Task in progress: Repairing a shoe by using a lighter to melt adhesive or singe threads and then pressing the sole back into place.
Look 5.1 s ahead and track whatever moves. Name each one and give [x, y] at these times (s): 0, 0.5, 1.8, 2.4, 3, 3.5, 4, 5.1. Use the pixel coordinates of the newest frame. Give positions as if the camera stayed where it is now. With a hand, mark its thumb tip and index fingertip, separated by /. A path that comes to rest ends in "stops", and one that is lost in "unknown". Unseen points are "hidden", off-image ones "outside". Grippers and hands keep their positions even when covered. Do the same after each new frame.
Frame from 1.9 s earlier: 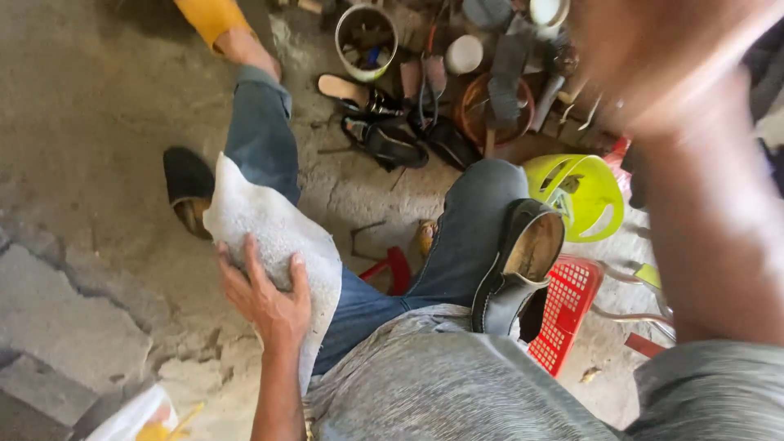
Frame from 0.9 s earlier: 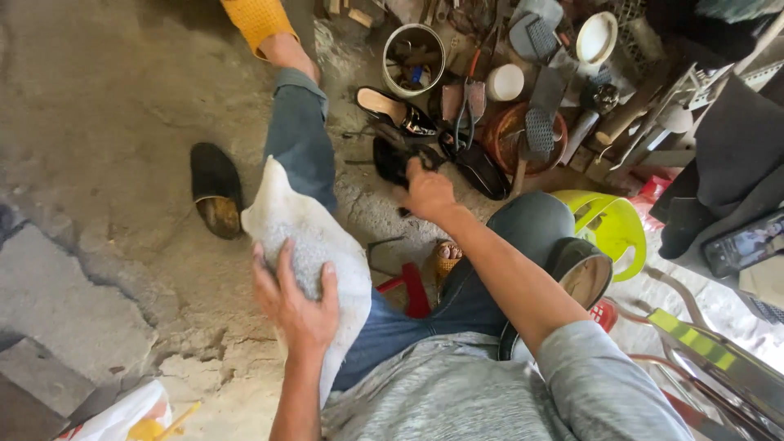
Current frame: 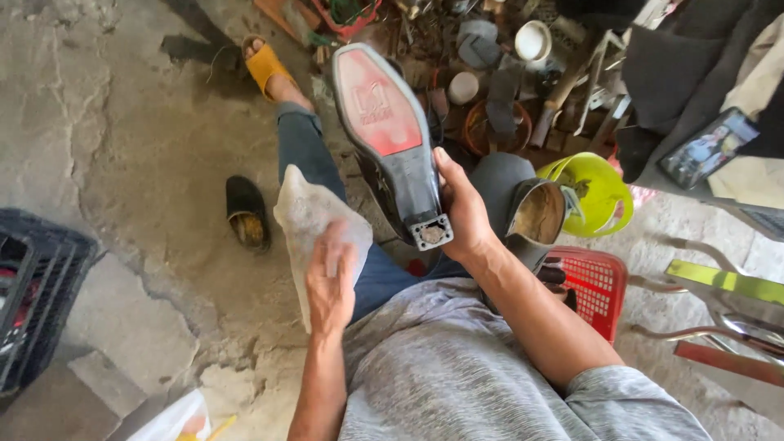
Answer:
black patent high-heeled shoe with red sole: [390, 145] [272, 223] [261, 294] [191, 244] [242, 167] [247, 143] stops
black patent high-heeled shoe with red sole: [457, 157] [457, 157] [457, 157] [457, 157] [457, 157] [434, 167] [367, 143] [246, 329]
left hand: [352, 245]/[337, 219] [325, 255]/[313, 230] [358, 285]/[288, 245] [228, 249]/[222, 264] [265, 191]/[255, 197] [264, 193]/[241, 185] [263, 241]/[260, 226] [343, 301]/[256, 257]
right hand: [433, 140]/[408, 174] [402, 230]/[373, 205] [385, 259]/[386, 243] [394, 184]/[400, 179] [464, 202]/[482, 192] [431, 195]/[440, 173] [386, 147]/[376, 143] [388, 321]/[386, 259]

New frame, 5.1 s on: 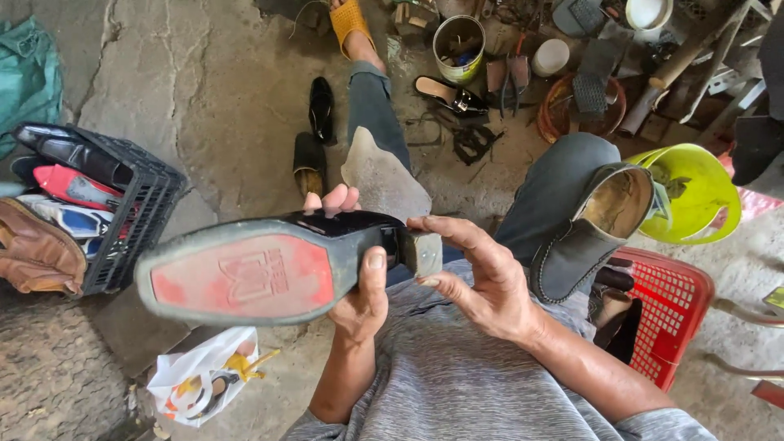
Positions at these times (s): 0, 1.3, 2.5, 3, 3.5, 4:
black patent high-heeled shoe with red sole: [288, 263] [350, 173] [364, 169] [259, 173] [291, 133] [329, 68]
left hand: [380, 255]/[305, 200] [356, 253]/[366, 209] [415, 242]/[367, 199] [290, 199]/[273, 198] [310, 157]/[300, 158] [342, 89]/[332, 94]
right hand: [421, 282]/[428, 219] [424, 270]/[434, 208] [445, 217]/[437, 189] [542, 208]/[557, 178] [526, 184]/[532, 169] [521, 179]/[525, 169]

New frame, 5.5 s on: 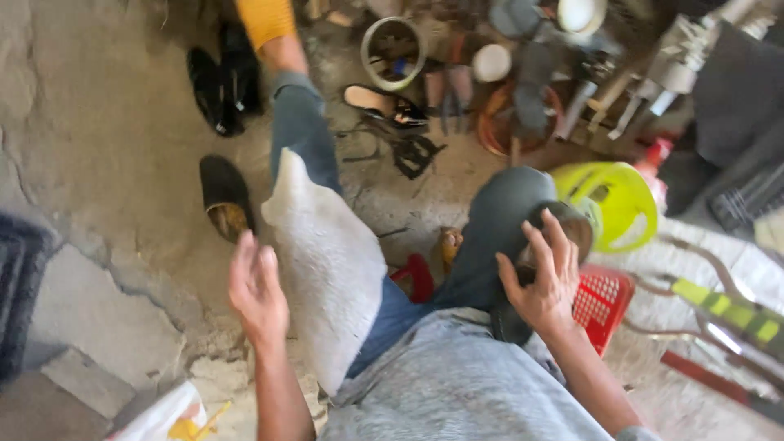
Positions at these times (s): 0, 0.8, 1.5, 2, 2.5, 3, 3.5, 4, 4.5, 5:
dark leather loafer with white stitching: [545, 269] [442, 317] [422, 343] [396, 380] [243, 348] [277, 313] [276, 318] [282, 288] [360, 381] [359, 387]
gray textured rubber heel piece: [529, 108] [529, 108] [529, 108] [529, 108] [529, 108] [529, 108] [536, 102] [505, 235] outside outside
left hand: [273, 254]/[252, 234] [368, 290]/[413, 273] [464, 407]/[454, 392] outside/[385, 399] [305, 367]/[296, 366] [342, 294]/[314, 310] [327, 322]/[296, 306] [295, 369]/[239, 359] outside outside
right hand: [502, 254]/[529, 224] [525, 342]/[521, 347] [486, 437]/[501, 314] outside/[464, 408] [514, 219]/[521, 196] [527, 128]/[546, 116] [529, 121]/[556, 89] [516, 299]/[520, 208] outside outside

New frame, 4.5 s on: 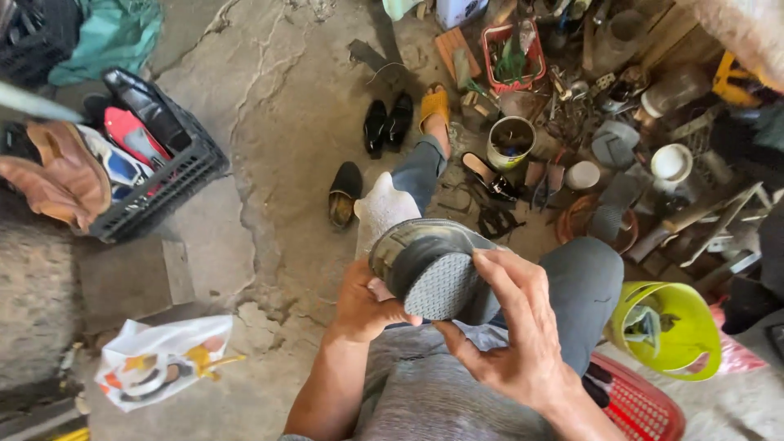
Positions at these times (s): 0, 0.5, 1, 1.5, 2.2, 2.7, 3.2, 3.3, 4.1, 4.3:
dark leather loafer with white stitching: [429, 267] [422, 274] [422, 273] [420, 278] [436, 285] [436, 288] [430, 272] [428, 282] [437, 296] [428, 283]
gray textured rubber heel piece: [441, 287] [451, 287] [461, 280] [453, 288] [440, 298] [444, 298] [445, 267] [426, 259] [418, 259] [427, 260]
left hand: [421, 315]/[423, 278] [427, 326]/[423, 281] [438, 328]/[427, 276] [433, 327]/[426, 288] [410, 321]/[424, 256] [418, 321]/[428, 260] [450, 301]/[421, 232] [426, 282]/[411, 226] [417, 266]/[413, 221] [424, 275]/[406, 218]
right hand: [440, 324]/[480, 256] [439, 330]/[470, 265] [444, 326]/[472, 262] [442, 341]/[465, 274] [424, 329]/[456, 295] [429, 335]/[464, 293] [438, 323]/[466, 272] [441, 323]/[468, 260] [462, 301]/[464, 276] [466, 302]/[472, 267]

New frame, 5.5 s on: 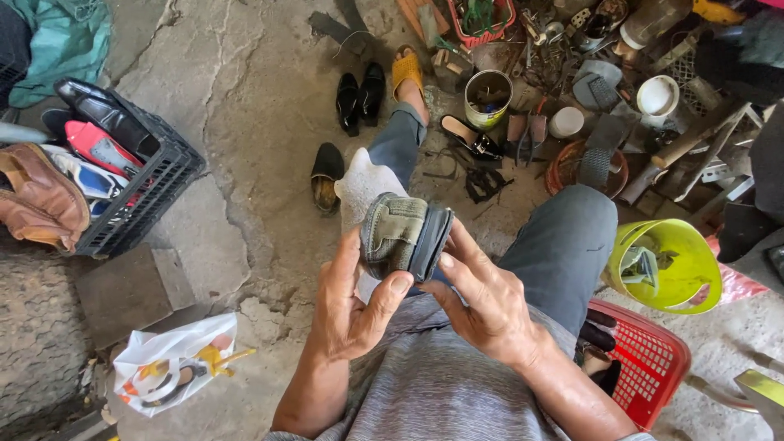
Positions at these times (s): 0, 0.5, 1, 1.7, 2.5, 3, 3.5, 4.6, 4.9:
dark leather loafer with white stitching: [404, 238] [399, 232] [403, 239] [405, 241] [428, 225] [465, 225] [478, 279] [403, 255] [397, 262]
gray textured rubber heel piece: [440, 244] [426, 232] [423, 248] [426, 247] [465, 217] [492, 195] [484, 238] [428, 210] [408, 211]
left hand: [402, 274]/[397, 223] [391, 252]/[392, 208] [384, 271]/[382, 222] [392, 265]/[393, 215] [433, 265]/[431, 245] [463, 300]/[472, 238] [497, 330]/[475, 227] [398, 215]/[409, 198] [390, 201]/[405, 187]
right hand: [426, 287]/[444, 255] [420, 285]/[423, 244] [415, 289]/[411, 261] [416, 289]/[418, 249] [439, 278]/[471, 225] [457, 256]/[499, 204] [486, 295]/[505, 237] [452, 241]/[445, 202] [425, 243]/[427, 203]

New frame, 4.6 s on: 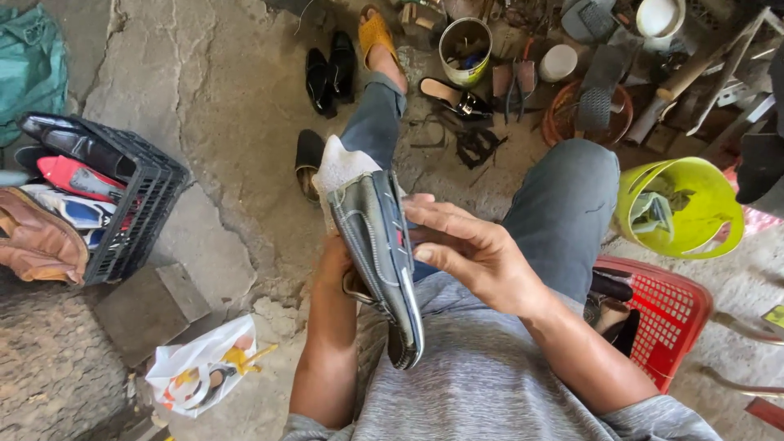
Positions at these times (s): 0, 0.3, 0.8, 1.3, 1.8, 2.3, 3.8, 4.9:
dark leather loafer with white stitching: [380, 263] [374, 272] [371, 274] [359, 271] [219, 299] [231, 287] [360, 242] [358, 248]
gray textured rubber heel piece: [399, 211] [379, 215] [372, 219] [341, 209] [148, 242] [187, 223] [363, 205] hidden
dark textured rubber heel piece: [594, 109] [594, 109] [594, 109] [594, 109] [594, 109] [594, 109] [587, 95] [514, 91]
left hand: [374, 214]/[384, 194] [364, 200]/[379, 181] [350, 201]/[371, 186] [320, 214]/[353, 199] [164, 265]/[195, 232] [200, 232]/[222, 213] [340, 220]/[340, 219] [345, 249]/[336, 236]
right hand: [423, 250]/[409, 208] [391, 259]/[388, 214] [392, 259]/[395, 240] [375, 258]/[373, 240] [374, 361]/[352, 341] [349, 396]/[317, 370] [570, 121]/[614, 85] [519, 122]/[542, 80]

